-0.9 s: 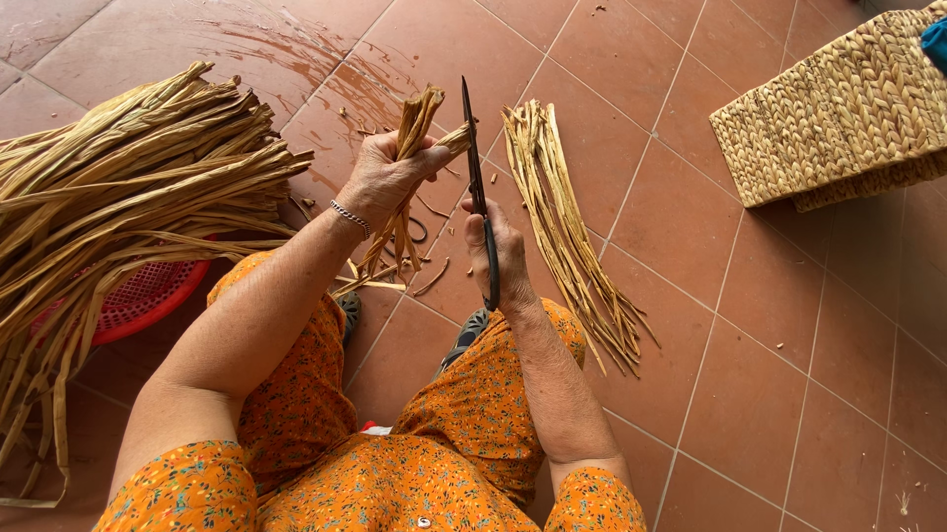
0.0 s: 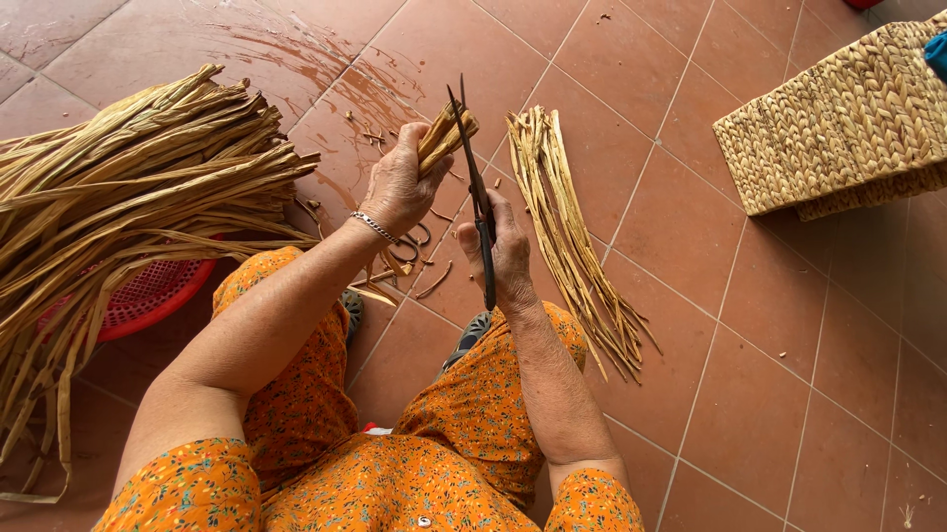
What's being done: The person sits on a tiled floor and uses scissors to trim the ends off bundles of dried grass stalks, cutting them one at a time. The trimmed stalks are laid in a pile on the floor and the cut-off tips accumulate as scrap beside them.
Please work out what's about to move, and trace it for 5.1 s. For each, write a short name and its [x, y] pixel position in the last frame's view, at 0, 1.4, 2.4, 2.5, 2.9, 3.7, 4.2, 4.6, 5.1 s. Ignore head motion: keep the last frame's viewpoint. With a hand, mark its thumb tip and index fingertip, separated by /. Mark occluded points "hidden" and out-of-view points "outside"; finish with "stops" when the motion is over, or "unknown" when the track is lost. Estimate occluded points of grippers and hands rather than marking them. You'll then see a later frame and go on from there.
large black scissors: [479, 197] [496, 194] [477, 197] [477, 198] [476, 196] [475, 198] [483, 201] [526, 174] [501, 177]
small bundle of dried grass stalks: [419, 166] [407, 184] [427, 170] [427, 171] [420, 193] [410, 207] [411, 210] [421, 223] [423, 240]
left hand: [449, 159]/[429, 132] [443, 146]/[448, 156] [454, 162]/[448, 151] [454, 162]/[449, 152] [446, 171]/[459, 139] [448, 148]/[467, 186] [457, 167]/[453, 199] [458, 197]/[480, 165] [458, 230]/[472, 163]
right hand: [465, 226]/[482, 195] [484, 214]/[479, 212] [465, 221]/[471, 205] [467, 220]/[469, 212] [462, 226]/[480, 190] [457, 236]/[483, 193] [469, 222]/[475, 203] [477, 197]/[500, 177] [463, 206]/[487, 175]

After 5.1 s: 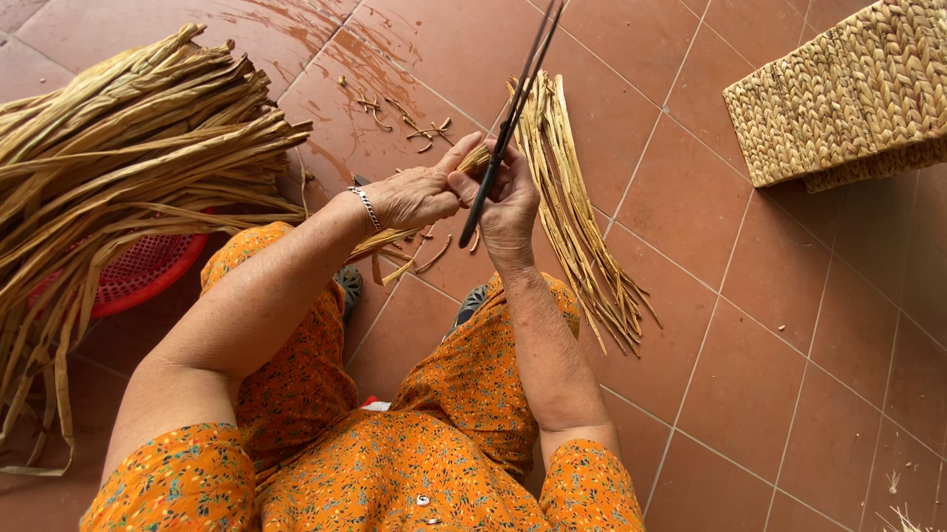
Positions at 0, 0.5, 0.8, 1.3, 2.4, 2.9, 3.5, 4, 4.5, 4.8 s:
large black scissors: [500, 145] [633, 163] [582, 181] [477, 292] [494, 242] [521, 208] [526, 206] [558, 212] [565, 213] [542, 214]
small bundle of dried grass stalks: [419, 211] [490, 151] [424, 131] [366, 137] [350, 106] [363, 130] [368, 156] [370, 159] [370, 174] [386, 198]
left hand: [455, 200]/[470, 130] [471, 175]/[481, 208] [397, 57]/[409, 72] outside [397, 83]/[406, 95] [414, 133]/[414, 137] [408, 173]/[412, 175] [405, 183]/[408, 185] [407, 195]/[405, 194] [412, 205]/[408, 223]
right hand: [460, 176]/[485, 143] [578, 147]/[600, 142] [525, 207]/[543, 184] [470, 332]/[470, 300] [501, 274]/[488, 242] [521, 235]/[501, 214] [532, 236]/[514, 202] [559, 250]/[541, 201] [555, 245]/[540, 215] [555, 242]/[533, 208]

